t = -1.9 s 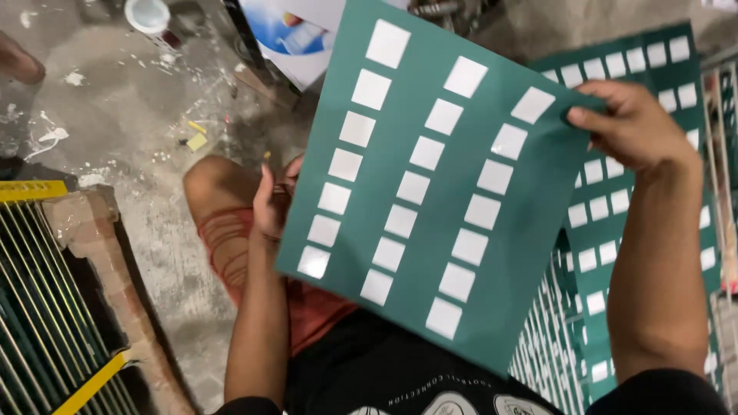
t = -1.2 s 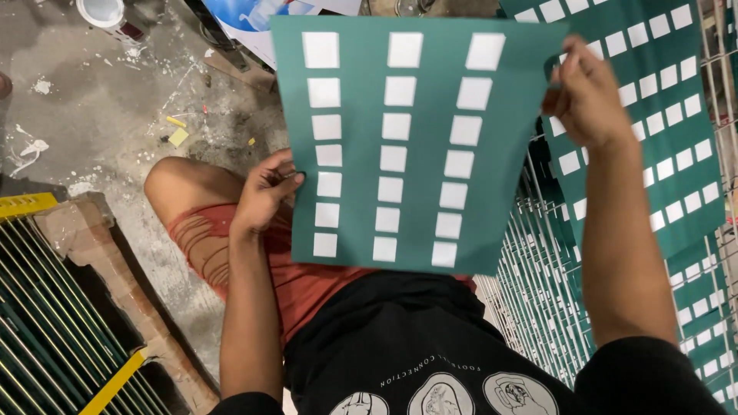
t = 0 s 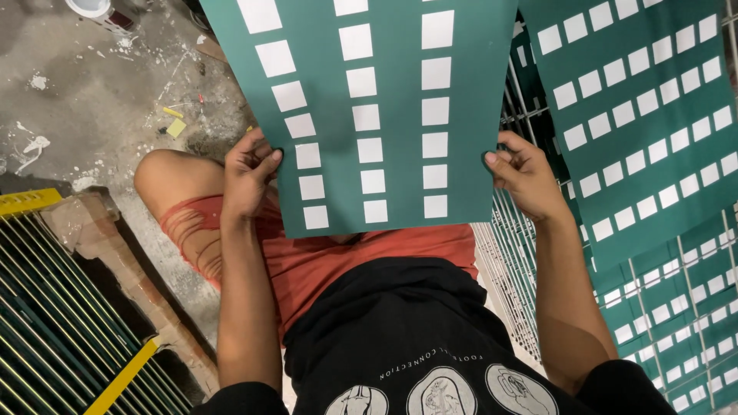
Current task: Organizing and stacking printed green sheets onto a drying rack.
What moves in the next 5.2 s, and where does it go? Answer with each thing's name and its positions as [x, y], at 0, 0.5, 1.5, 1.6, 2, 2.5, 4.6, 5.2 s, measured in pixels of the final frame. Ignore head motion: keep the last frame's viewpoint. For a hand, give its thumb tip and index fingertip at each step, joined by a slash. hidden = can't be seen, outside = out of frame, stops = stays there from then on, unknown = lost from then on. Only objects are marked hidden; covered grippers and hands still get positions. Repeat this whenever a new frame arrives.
green sheet with white squares: [371, 106] [394, 110] [683, 301] [675, 291] [670, 276] [668, 271] hidden hidden
left hand: [280, 153]/[276, 127] [290, 150]/[288, 121] [267, 110]/[277, 100] [269, 113]/[279, 102] [270, 112]/[279, 103] [270, 112]/[280, 100] [273, 142]/[278, 117] [233, 135]/[292, 122]
right hand: [486, 156]/[480, 143] [502, 154]/[495, 146] [631, 351]/[634, 346] [629, 345]/[631, 341] [631, 336]/[635, 333] [633, 334]/[636, 331] unknown

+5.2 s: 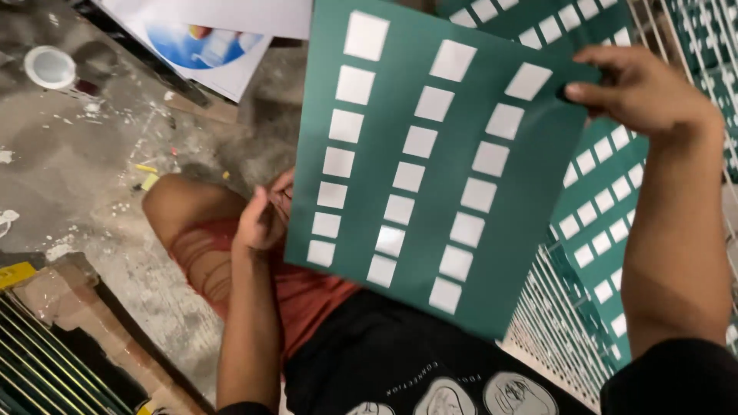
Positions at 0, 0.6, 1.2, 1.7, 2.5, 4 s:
green sheet with white squares: [429, 167] [434, 165] [408, 143] [399, 138] [411, 136] [645, 333]
left hand: [255, 181]/[305, 165] [326, 200]/[329, 169] [315, 190]/[315, 159] [309, 184]/[307, 152] [316, 180]/[315, 149] [212, 163]/[228, 141]
right hand: [570, 91]/[561, 73] [561, 83]/[557, 73] [533, 133]/[526, 110] [505, 185]/[493, 173] [506, 185]/[496, 176] [667, 403]/[665, 396]

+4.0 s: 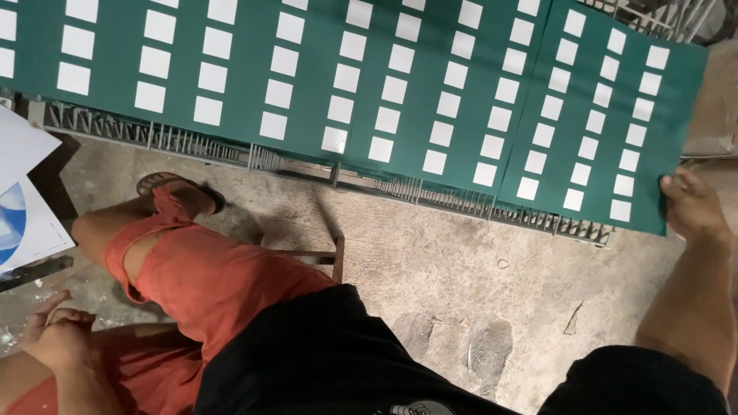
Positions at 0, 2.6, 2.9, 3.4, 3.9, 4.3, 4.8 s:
green sheet with white squares: hidden hidden outside outside outside outside [17, 276]
right hand: [664, 177]/[664, 168] [269, 90]/[269, 49] [23, 392]/outside [66, 224]/[58, 185] [134, 172]/[131, 145] [148, 134]/[139, 110] [168, 161]/[170, 144]

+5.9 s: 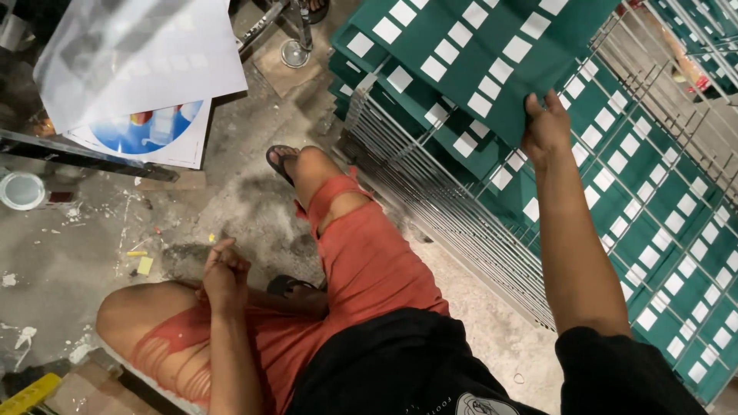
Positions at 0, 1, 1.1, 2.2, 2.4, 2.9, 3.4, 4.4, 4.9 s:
green sheet with white squares: [484, 44] [465, 43] [463, 42] [437, 28] stops
left hand: [226, 253]/[230, 242] [238, 244]/[241, 237] [238, 242]/[242, 235] [249, 254]/[243, 241] [252, 260]/[245, 249] [269, 261]/[260, 248] [275, 255]/[260, 240] [280, 250]/[264, 233] [274, 256]/[256, 240]
right hand: [530, 94]/[530, 80] [513, 99]/[528, 90] [513, 100]/[530, 89] [260, 250]/[253, 230] [265, 252]/[261, 234] [275, 252]/[271, 235] [265, 246]/[262, 233] [259, 240]/[256, 226] [272, 242]/[271, 223]

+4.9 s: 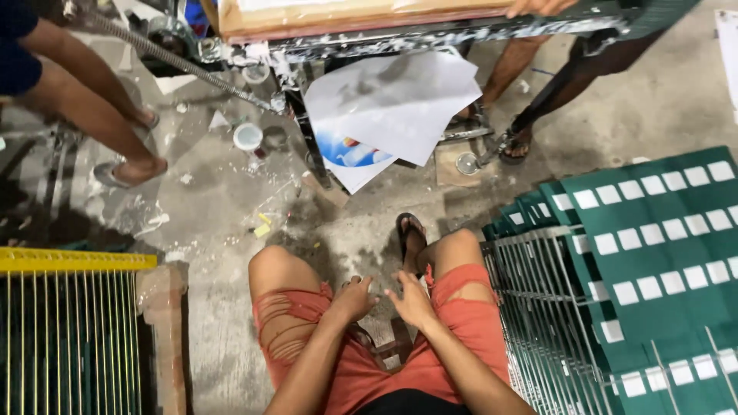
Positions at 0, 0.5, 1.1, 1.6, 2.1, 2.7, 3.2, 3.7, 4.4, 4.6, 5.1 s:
green sheet with white squares: hidden hidden hidden [387, 5] [416, 105] [465, 273] [484, 282] [476, 275] [460, 253] stops
left hand: [377, 299]/[370, 276] [375, 299]/[369, 279] [381, 298]/[375, 279] [388, 297]/[382, 279] [386, 296]/[380, 281] [367, 268]/[380, 266] [377, 287]/[387, 273] [379, 291]/[389, 274] [375, 282]/[382, 259] [375, 281]/[381, 256] [372, 279]/[379, 253]
right hand: [387, 289]/[395, 274] [392, 287]/[398, 275] [464, 120]/[465, 115] outside unknown

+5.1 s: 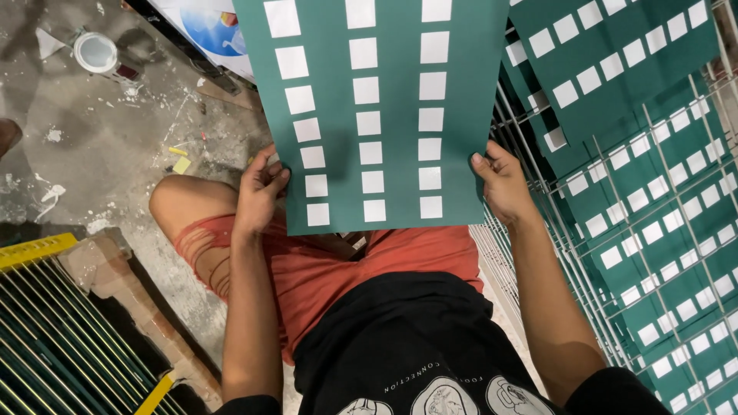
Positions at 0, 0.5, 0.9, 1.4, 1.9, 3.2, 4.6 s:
green sheet with white squares: [374, 110] [375, 119] [374, 116] [520, 119] [693, 171] [664, 153] [664, 153]
left hand: [287, 173]/[284, 142] [288, 174]/[286, 145] [288, 173]/[285, 144] [285, 178]/[294, 150] [279, 185]/[299, 159] [275, 188]/[295, 162] [311, 191]/[318, 174]
right hand: [473, 155]/[463, 144] [471, 159]/[461, 147] [472, 162]/[463, 150] [600, 201]/[600, 186] [696, 265]/[701, 251] [687, 237]/[687, 239] unknown

